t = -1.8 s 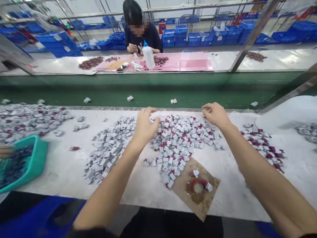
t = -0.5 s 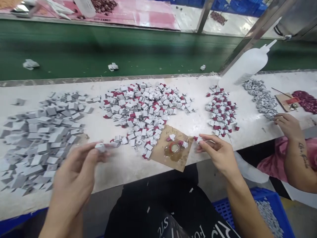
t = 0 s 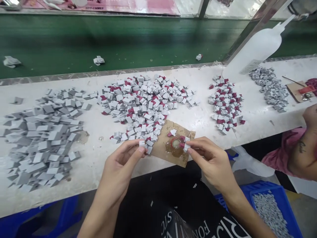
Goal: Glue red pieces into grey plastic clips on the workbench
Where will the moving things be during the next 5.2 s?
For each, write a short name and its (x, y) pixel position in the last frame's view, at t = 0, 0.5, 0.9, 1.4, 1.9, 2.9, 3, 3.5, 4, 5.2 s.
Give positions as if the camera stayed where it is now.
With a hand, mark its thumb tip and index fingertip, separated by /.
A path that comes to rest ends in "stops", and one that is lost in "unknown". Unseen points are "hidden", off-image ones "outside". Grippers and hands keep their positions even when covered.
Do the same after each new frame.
red and grey plastic piece: (186, 145) (185, 145) (185, 139) (182, 140) (151, 81) (136, 62) stops
grey plastic clip: (142, 144) (158, 143) (174, 138) (175, 140) (157, 105) (134, 62) stops
red and grey plastic piece: (199, 58) (199, 58) (199, 58) (199, 58) (199, 58) (176, 87) (178, 104) (191, 148) (183, 146) (190, 143)
left hand: (147, 145)/(142, 142) (162, 144)/(159, 140) (180, 138)/(179, 134) (182, 141)/(181, 139) (149, 81)/(150, 77) (178, 93)/(180, 88) (174, 109)/(177, 107) (82, 158)/(81, 154) unknown
right hand: (188, 148)/(185, 144) (188, 145)/(183, 140) (188, 140)/(185, 134) (184, 139)/(179, 135) (171, 65)/(163, 59) (181, 80)/(179, 82) (178, 107)/(177, 104) (191, 151)/(189, 144) (185, 150)/(183, 144) (189, 145)/(187, 137)

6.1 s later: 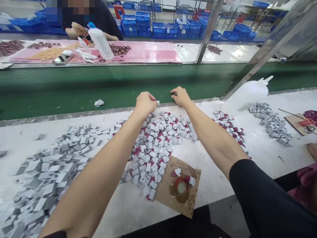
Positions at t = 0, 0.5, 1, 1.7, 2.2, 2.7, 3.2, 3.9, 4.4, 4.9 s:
red and grey plastic piece: (157, 103) (148, 110) (131, 124) stops
red and grey plastic piece: (173, 95) (194, 146) (211, 176) (195, 199) (191, 201) (200, 205) (202, 220) (164, 97) (147, 102) (125, 124)
grey plastic clip: hidden hidden (46, 194) (106, 230) (125, 221) (187, 223) (196, 221) (156, 128) (145, 103) (123, 125)
red and grey plastic piece: hidden hidden hidden hidden hidden (224, 120) (224, 120) (209, 96) (197, 100) (204, 180)
left hand: (160, 101)/(157, 99) (158, 110)/(159, 103) (66, 184)/(65, 178) (120, 207)/(121, 201) (128, 210)/(125, 206) (190, 193)/(186, 185) (193, 198)/(193, 191) (167, 92)/(162, 92) (149, 107)/(150, 102) (77, 181)/(80, 170)
right hand: (174, 96)/(169, 91) (192, 148)/(192, 143) (211, 180)/(211, 173) (200, 198)/(197, 191) (194, 196)/(189, 190) (202, 196)/(198, 182) (194, 199)/(190, 188) (204, 95)/(203, 91) (195, 102)/(195, 99) (206, 182)/(208, 174)

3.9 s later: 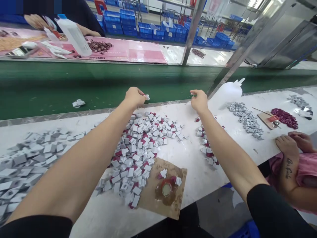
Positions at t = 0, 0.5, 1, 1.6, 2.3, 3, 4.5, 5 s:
red and grey plastic piece: (147, 97) (134, 102) outside stops
grey plastic clip: (139, 125) (132, 102) outside stops
red and grey plastic piece: (193, 97) (181, 101) (187, 182) (173, 212) (175, 211) (177, 212) (94, 126) (94, 126)
grey plastic clip: hidden hidden hidden (77, 202) (84, 205) (163, 226) (91, 126) (91, 126)
red and grey plastic piece: hidden hidden hidden hidden hidden (197, 122) (180, 108) (187, 138)
left hand: (151, 93)/(146, 93) (131, 108)/(132, 103) (35, 202)/(40, 188) (79, 205)/(76, 203) (92, 204)/(86, 196) (174, 201)/(174, 193) (138, 120)/(139, 112) (50, 216)/(60, 193)
right hand: (188, 96)/(188, 92) (180, 102)/(180, 100) (191, 181)/(193, 173) (182, 199)/(181, 189) (180, 201)/(176, 189) (182, 200)/(180, 189) (174, 109)/(179, 106) unknown

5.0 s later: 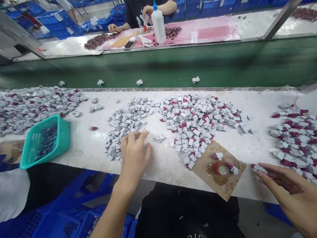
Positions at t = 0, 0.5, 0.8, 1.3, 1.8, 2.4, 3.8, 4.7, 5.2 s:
red and grey plastic piece: (258, 127) (260, 174) (262, 175) (261, 184) (255, 178) (249, 175) (272, 174) (202, 76) (199, 88)
grey plastic clip: hidden (137, 144) (150, 147) (160, 156) (169, 158) (181, 163) (250, 168) (212, 113) (195, 88)
red and grey plastic piece: hidden hidden hidden hidden (313, 99) (313, 99) (313, 99) (244, 76) (259, 104)
left hand: (145, 142)/(148, 133) (136, 148)/(136, 142) (149, 151)/(149, 147) (165, 157)/(160, 152) (174, 161)/(172, 155) (184, 165)/(183, 161) (250, 174)/(248, 169) (204, 70)/(198, 72) (244, 117)/(241, 108)

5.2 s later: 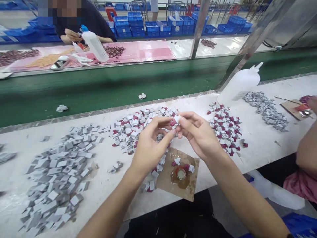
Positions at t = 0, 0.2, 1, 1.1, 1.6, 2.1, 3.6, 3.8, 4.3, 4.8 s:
red and grey plastic piece: (175, 120) (183, 158) (196, 170) (193, 169) (192, 167) (197, 163) hidden (79, 107) stops
grey plastic clip: hidden hidden (97, 189) (108, 192) (133, 192) (186, 185) hidden (108, 126) stops
red and grey plastic piece: hidden hidden hidden (208, 109) (208, 109) (208, 109) (178, 94) (171, 125) (197, 187) (192, 194)
left hand: (177, 129)/(175, 121) (180, 165)/(182, 162) (99, 192)/(96, 190) (108, 194)/(105, 192) (136, 196)/(130, 190) (193, 179)/(192, 173) (164, 98)/(163, 92) (173, 126)/(175, 124) (99, 202)/(101, 189) unknown
right hand: (178, 119)/(179, 118) (178, 168)/(181, 160) (197, 177)/(196, 172) (195, 178)/(192, 175) (192, 178)/(191, 176) (200, 177)/(196, 170) (176, 90)/(176, 91) (173, 124)/(176, 122) (202, 182)/(199, 171) (198, 185)/(193, 177)

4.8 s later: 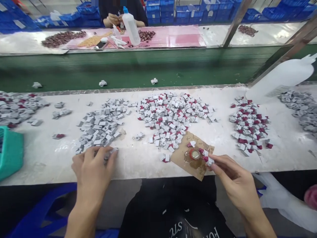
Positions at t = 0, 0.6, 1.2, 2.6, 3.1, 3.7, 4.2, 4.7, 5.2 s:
red and grey plastic piece: (208, 160) (205, 155) (218, 153) (169, 76) (150, 88) stops
grey plastic clip: hidden (149, 154) (204, 151) hidden (148, 88) stops
red and grey plastic piece: hidden (247, 81) (247, 81) (216, 71) (206, 122) (212, 165) (204, 159) (205, 156) (213, 153)
grey plastic clip: hidden hidden hidden hidden hidden (103, 159) (143, 157) (145, 155) (197, 148)
right hand: (210, 162)/(206, 155) (206, 158)/(202, 152) (216, 156)/(213, 148) (210, 70)/(212, 71) (208, 123)/(210, 125) (217, 165)/(214, 160) (208, 162)/(204, 157) (205, 158)/(200, 156) (213, 154)/(208, 147)

